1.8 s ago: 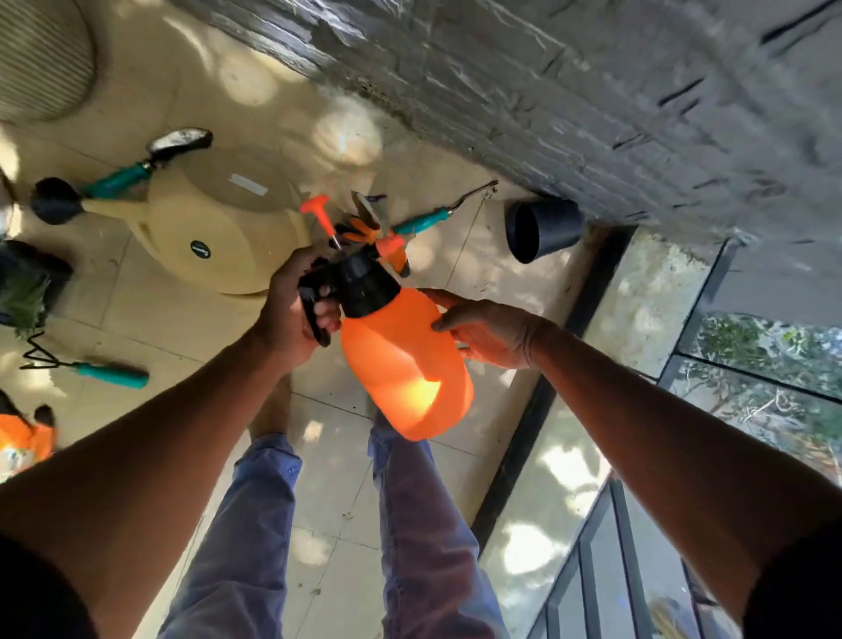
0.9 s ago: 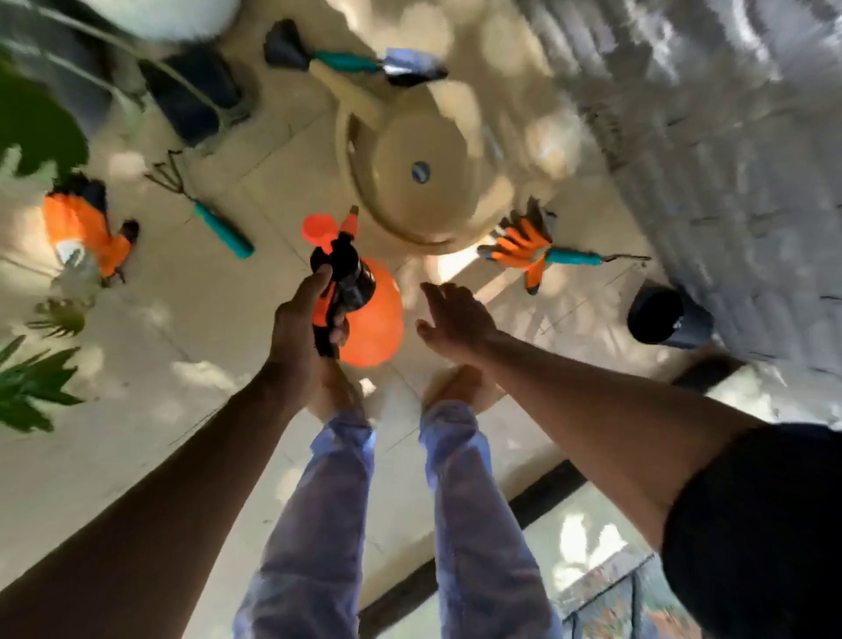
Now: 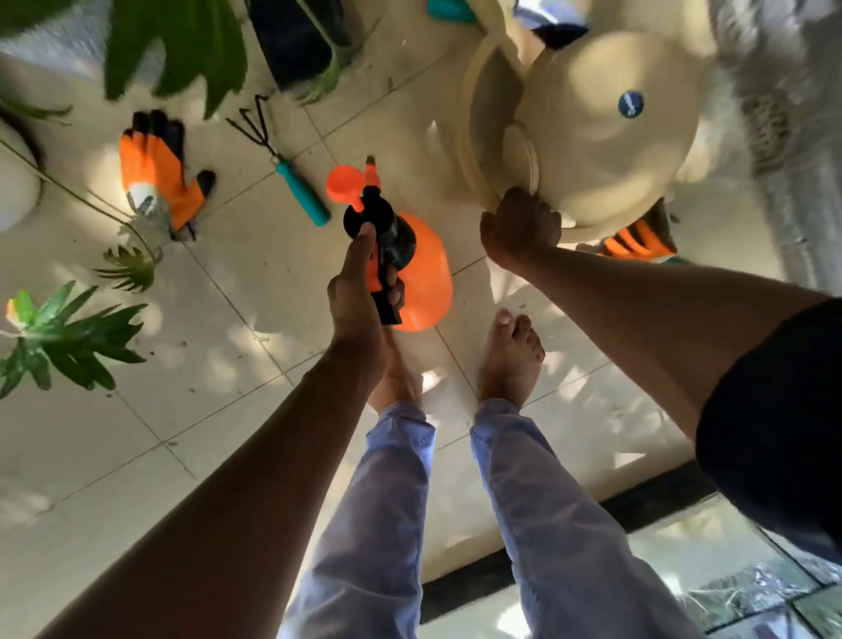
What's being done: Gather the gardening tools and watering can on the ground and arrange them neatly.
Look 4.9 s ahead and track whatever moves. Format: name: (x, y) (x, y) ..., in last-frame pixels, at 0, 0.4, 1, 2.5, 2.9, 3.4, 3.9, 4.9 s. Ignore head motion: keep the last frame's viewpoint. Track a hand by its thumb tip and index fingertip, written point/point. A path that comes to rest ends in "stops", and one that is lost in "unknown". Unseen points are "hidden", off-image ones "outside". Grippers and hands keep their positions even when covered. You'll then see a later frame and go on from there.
orange pump spray bottle: (401, 261) (429, 246) (320, 435) outside outside outside outside outside
beige watering can: (585, 132) (595, 145) (515, 334) outside outside outside outside outside
left hand: (373, 235)/(388, 259) (378, 213)/(400, 239) (242, 476)/(247, 539) outside outside outside outside outside
right hand: (490, 211)/(513, 206) (561, 180)/(579, 189) (523, 365)/(570, 367) outside outside outside outside outside

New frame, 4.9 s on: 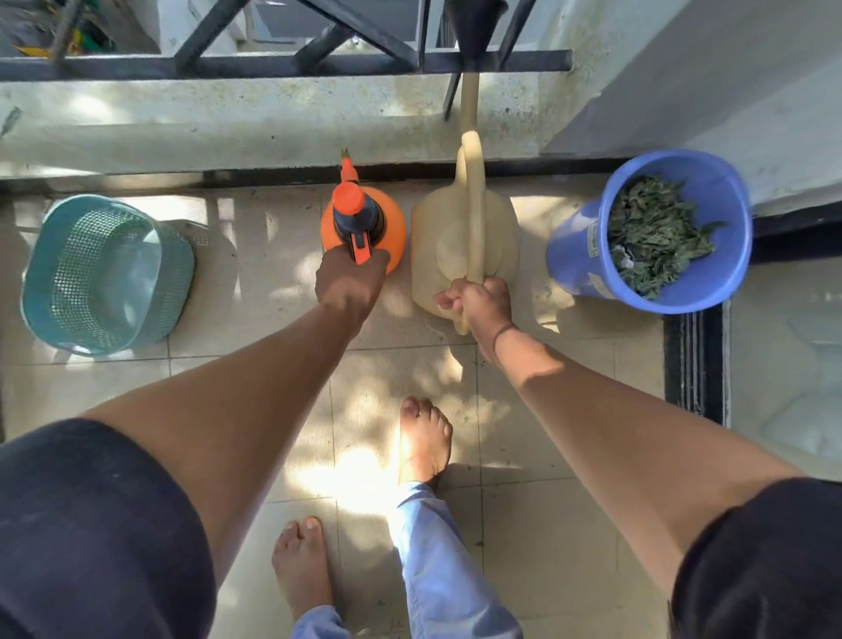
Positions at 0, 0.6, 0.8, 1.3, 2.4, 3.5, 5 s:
beige watering can: (464, 246) (467, 247) (466, 245) (444, 262) hidden hidden hidden
left hand: (381, 251)/(375, 266) (387, 279)/(366, 273) (370, 329)/(348, 316) (345, 425)/(357, 417) outside outside outside
right hand: (450, 299)/(447, 305) (453, 301)/(467, 296) (459, 328)/(483, 321) (383, 387)/(386, 403) outside outside outside

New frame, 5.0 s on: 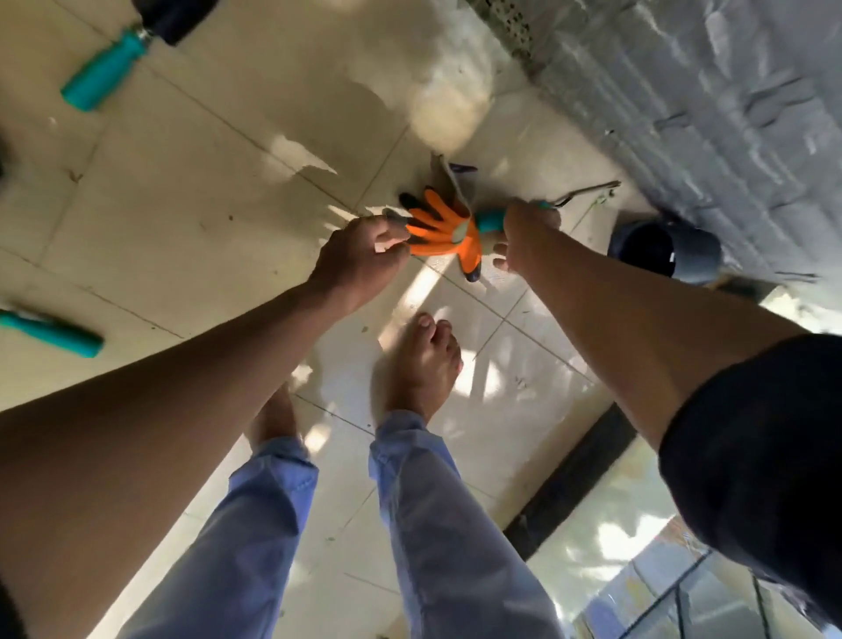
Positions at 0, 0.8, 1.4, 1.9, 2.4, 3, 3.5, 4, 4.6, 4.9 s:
teal-handled thin weeder: (542, 208) (311, 174) (73, 229) (70, 266) outside outside outside outside outside outside
teal-handled trowel: (142, 37) (142, 37) (142, 37) (150, 59) (6, 187) outside outside outside outside outside
left hand: (407, 247)/(410, 240) (345, 172)/(353, 184) (104, 223)/(96, 232) (85, 255)/(87, 259) outside outside outside outside outside outside
right hand: (507, 206)/(522, 214) (290, 248)/(316, 228) (117, 99)/(118, 64) (110, 103)/(113, 96) outside/(8, 272) outside outside outside outside outside

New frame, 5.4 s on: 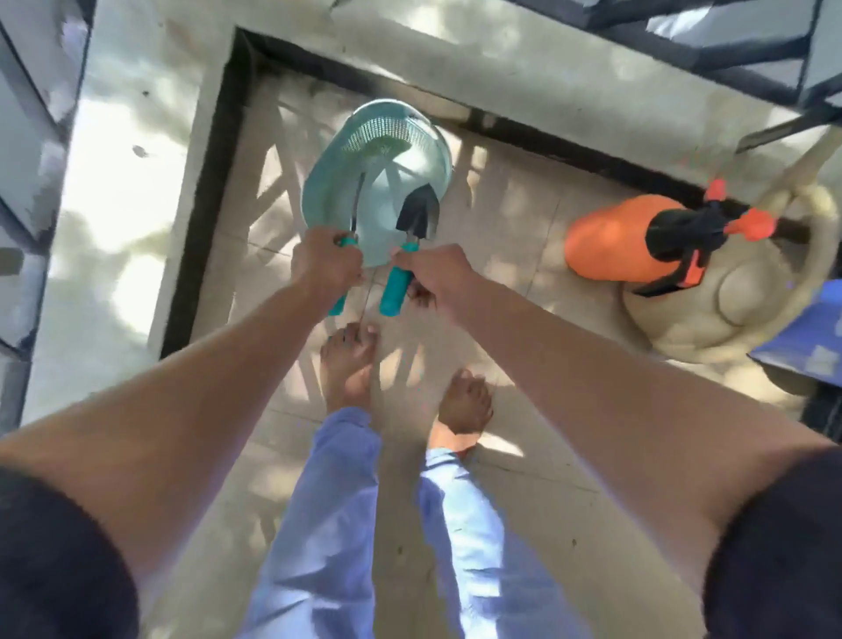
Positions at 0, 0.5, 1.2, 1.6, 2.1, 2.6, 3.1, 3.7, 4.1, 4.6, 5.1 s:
teal-handled thin weeder: (349, 244) (373, 195) (374, 196) stops
teal-handled trowel: (410, 244) (395, 204) (389, 199) (387, 206) stops
left hand: (354, 261)/(357, 253) (368, 209)/(366, 188) (363, 219)/(377, 193) (454, 341)/(478, 327) (592, 618)/(601, 595) outside outside outside outside outside outside
right hand: (389, 254)/(405, 268) (385, 212)/(397, 213) (396, 216)/(399, 217) (485, 322)/(467, 316) (699, 635)/(695, 607) outside outside outside outside outside outside

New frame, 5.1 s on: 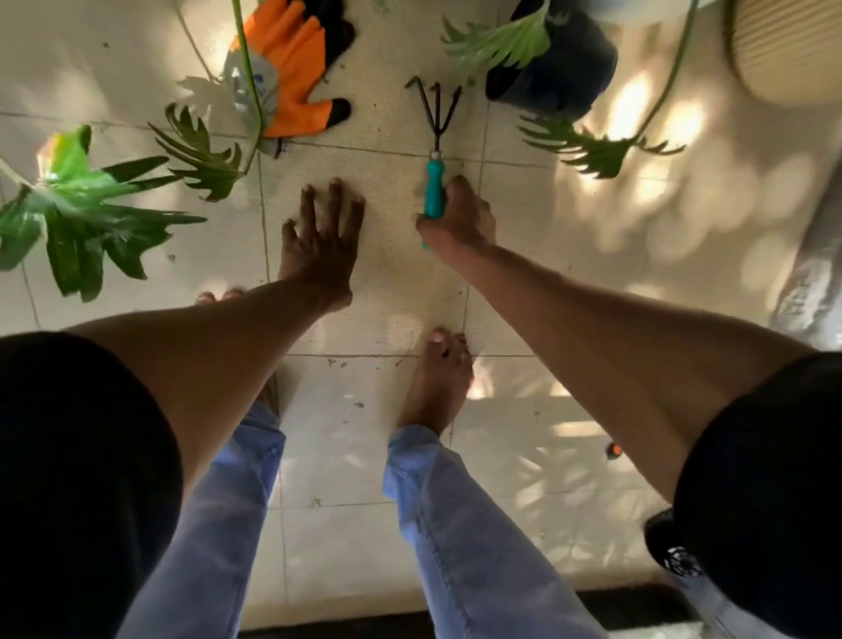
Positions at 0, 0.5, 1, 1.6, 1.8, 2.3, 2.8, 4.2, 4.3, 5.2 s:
teal-handled three-prong cultivator: (435, 161) (265, 297) hidden hidden hidden hidden outside outside outside outside
left hand: (345, 293)/(351, 196) (277, 273)/(295, 263) unknown
right hand: (414, 212)/(440, 194) (257, 437)/(313, 375) unknown

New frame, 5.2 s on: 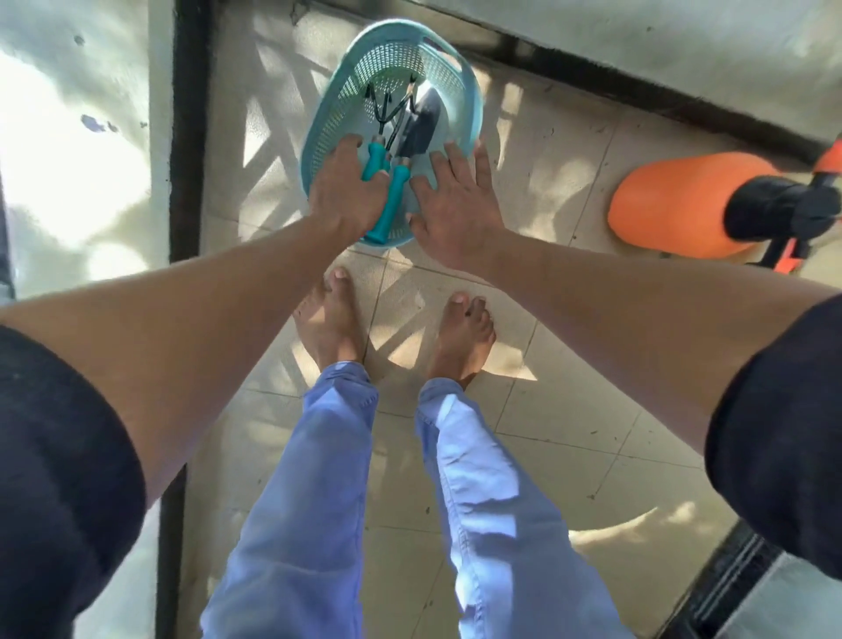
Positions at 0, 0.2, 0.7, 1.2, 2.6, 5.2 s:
left hand: (381, 169)/(361, 136) (374, 223)/(358, 181) (477, 427)/(480, 369) outside/(517, 623) outside outside
right hand: (412, 213)/(424, 178) (428, 255)/(428, 207) (541, 415)/(539, 389) outside outside outside

